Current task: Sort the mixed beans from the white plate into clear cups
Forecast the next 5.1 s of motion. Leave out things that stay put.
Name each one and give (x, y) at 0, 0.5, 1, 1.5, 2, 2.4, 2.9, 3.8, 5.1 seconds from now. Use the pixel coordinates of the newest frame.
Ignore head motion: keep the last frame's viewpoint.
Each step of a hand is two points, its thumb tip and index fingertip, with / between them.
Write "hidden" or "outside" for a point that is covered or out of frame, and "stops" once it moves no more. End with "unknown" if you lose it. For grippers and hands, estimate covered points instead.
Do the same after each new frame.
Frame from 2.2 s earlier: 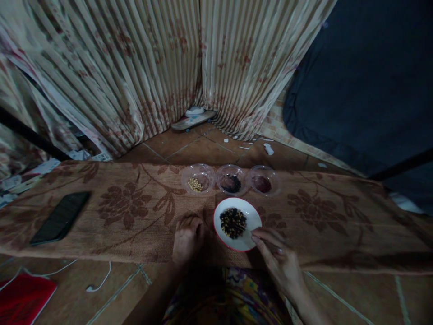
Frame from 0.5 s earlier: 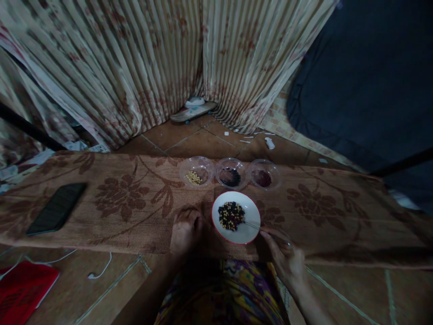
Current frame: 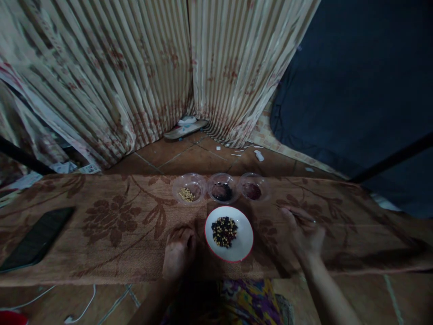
metal tweezers: (291, 209) (271, 226) (248, 249) (232, 248) (238, 251) (244, 237) (246, 241) (246, 248) (258, 238)
right hand: (282, 210)/(281, 211) (267, 226)/(264, 225) (244, 249)/(240, 248) (230, 247)/(222, 244) (237, 249)/(231, 246) (241, 238)/(234, 235) (244, 242)/(237, 239) (243, 248)/(237, 244) (258, 237)/(250, 236)

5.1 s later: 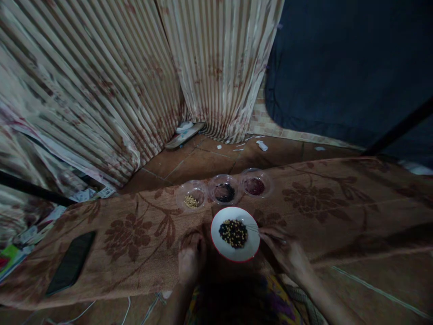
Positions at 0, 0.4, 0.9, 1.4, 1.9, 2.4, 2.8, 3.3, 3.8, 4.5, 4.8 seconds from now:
metal tweezers: (264, 235) (261, 233) (263, 232) (269, 229) (245, 195) (269, 229) (266, 237) (267, 239) (265, 241) stops
right hand: (262, 234)/(256, 234) (258, 233)/(253, 234) (260, 233)/(255, 232) (265, 228)/(263, 228) (247, 196)/(245, 196) (265, 228)/(264, 227) (262, 237)/(259, 238) (263, 240)/(261, 241) (261, 241)/(259, 242) stops

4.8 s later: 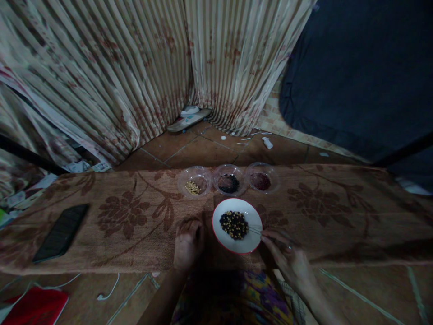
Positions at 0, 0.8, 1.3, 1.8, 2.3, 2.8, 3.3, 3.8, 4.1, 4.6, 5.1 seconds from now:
metal tweezers: (267, 237) (267, 234) (287, 213) (291, 199) (269, 236) (269, 237) (299, 197) (279, 231) (263, 249) (252, 246) (247, 252)
right hand: (265, 239)/(261, 238) (264, 234)/(260, 233) (278, 212)/(273, 211) (286, 200)/(283, 200) (266, 238)/(262, 237) (264, 237)/(260, 236) (290, 197)/(285, 197) (273, 229)/(269, 227) (258, 249)/(254, 247) (251, 248)/(246, 245) (247, 252)/(241, 250)

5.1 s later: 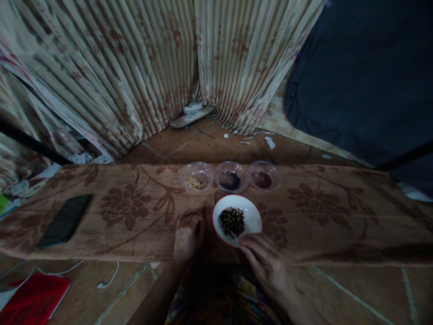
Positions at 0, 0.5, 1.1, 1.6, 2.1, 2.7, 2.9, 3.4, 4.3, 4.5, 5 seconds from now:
metal tweezers: (246, 246) (250, 226) (242, 226) (248, 229) (253, 234) (245, 245) (246, 245) (262, 235) (268, 233) stops
right hand: (246, 247)/(240, 244) (248, 227)/(243, 224) (239, 225)/(234, 224) (246, 229)/(241, 227) (249, 236)/(244, 232) (244, 245)/(239, 242) (245, 248)/(240, 244) (257, 234)/(255, 229) (261, 234)/(258, 230) (261, 233)/(258, 229) (262, 237)/(260, 233)

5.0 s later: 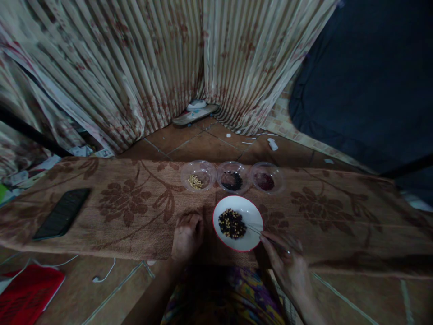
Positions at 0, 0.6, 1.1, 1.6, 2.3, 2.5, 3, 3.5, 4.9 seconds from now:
metal tweezers: (267, 238) (263, 235) (262, 235) (292, 220) (290, 230) (272, 234) (268, 234) (272, 234) (264, 233)
right hand: (264, 240)/(261, 236) (259, 236)/(256, 232) (258, 235)/(255, 232) (280, 218)/(276, 216) (283, 224)/(278, 223) (271, 235)/(264, 233) (265, 235)/(260, 234) (269, 235)/(263, 232) (262, 232)/(257, 234)

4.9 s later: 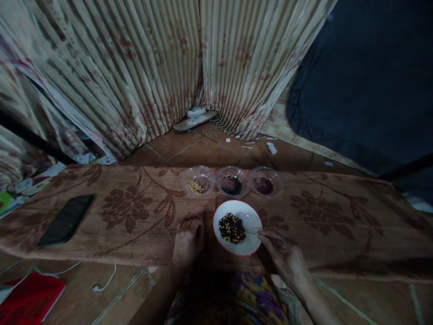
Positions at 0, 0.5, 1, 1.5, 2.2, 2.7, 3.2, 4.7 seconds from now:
metal tweezers: (264, 237) (263, 238) (263, 237) (263, 238) (263, 238) (298, 214) (291, 213) (264, 222)
right hand: (261, 236)/(257, 238) (260, 239)/(256, 240) (260, 239)/(256, 240) (260, 238)/(255, 239) (260, 238)/(255, 239) (288, 211)/(282, 211) (281, 212)/(278, 212) (261, 226)/(258, 224)

